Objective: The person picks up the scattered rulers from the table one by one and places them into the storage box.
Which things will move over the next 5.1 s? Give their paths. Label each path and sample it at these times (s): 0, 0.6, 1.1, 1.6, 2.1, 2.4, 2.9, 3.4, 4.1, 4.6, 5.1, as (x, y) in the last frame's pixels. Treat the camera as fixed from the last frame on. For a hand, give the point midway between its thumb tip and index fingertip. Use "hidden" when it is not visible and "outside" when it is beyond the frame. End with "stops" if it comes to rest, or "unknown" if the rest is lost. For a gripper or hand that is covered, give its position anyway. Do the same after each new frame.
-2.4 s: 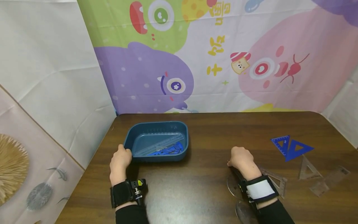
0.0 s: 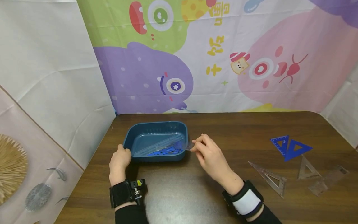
clear straight ruler: (179, 145) (171, 151) (167, 149) (159, 150) stops
small clear set square: (237, 183) (237, 183) (237, 183) (237, 183) (237, 183) (237, 183) (237, 183) (237, 183) (234, 190) stops
right hand: (192, 148) (184, 151) (179, 146) (172, 151) (173, 152) (177, 150) (200, 151) (219, 164) (222, 175) (222, 176) (222, 179)

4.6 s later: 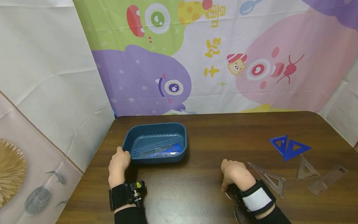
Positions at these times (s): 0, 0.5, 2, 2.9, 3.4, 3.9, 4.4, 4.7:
small clear set square: (231, 191) (231, 192) (179, 144) (170, 149) stops
right hand: (221, 177) (221, 180) (180, 139) (175, 152) (190, 157) (218, 186) (229, 200) (230, 201)

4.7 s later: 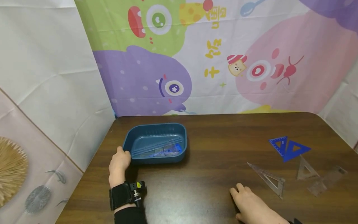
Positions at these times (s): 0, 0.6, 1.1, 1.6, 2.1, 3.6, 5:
clear protractor: hidden hidden hidden (220, 179) (191, 152) (172, 146) (172, 145)
long clear set square: (272, 180) (272, 180) (272, 180) (272, 180) (272, 180) hidden (264, 176)
right hand: (229, 201) (227, 194) (229, 182) (213, 159) (188, 143) (180, 149) (254, 175)

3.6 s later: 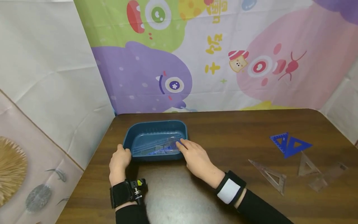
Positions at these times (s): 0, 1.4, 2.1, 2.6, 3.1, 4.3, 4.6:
long clear set square: hidden (265, 174) (259, 175) (253, 171) (241, 157) (194, 138) (174, 144)
right hand: (181, 146) (255, 173) (254, 175) (249, 170) (236, 156) (194, 143) (175, 144)

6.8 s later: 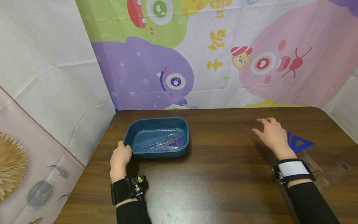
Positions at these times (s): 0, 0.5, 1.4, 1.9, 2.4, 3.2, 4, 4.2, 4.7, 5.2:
blue set square with white markings: (289, 136) (289, 136) hidden hidden (278, 137) (273, 135) (270, 132) (271, 129) (272, 125) (245, 121)
long blue set square: (299, 144) (299, 144) hidden hidden (287, 155) (301, 144) (301, 144) (301, 144) (300, 144) (298, 146)
right hand: (249, 124) (266, 132) unknown

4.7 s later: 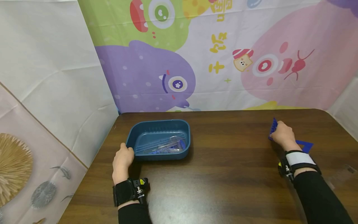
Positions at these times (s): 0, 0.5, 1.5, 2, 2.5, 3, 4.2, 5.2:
blue set square with white markings: (274, 128) (247, 123) (171, 138) (167, 148) stops
long blue set square: (304, 147) (301, 149) (301, 150) (301, 150) (301, 150) (301, 150) (302, 150) (278, 146)
right hand: (268, 128) (243, 124) (173, 137) (169, 144) (174, 140) (226, 122) (275, 140) (272, 140)

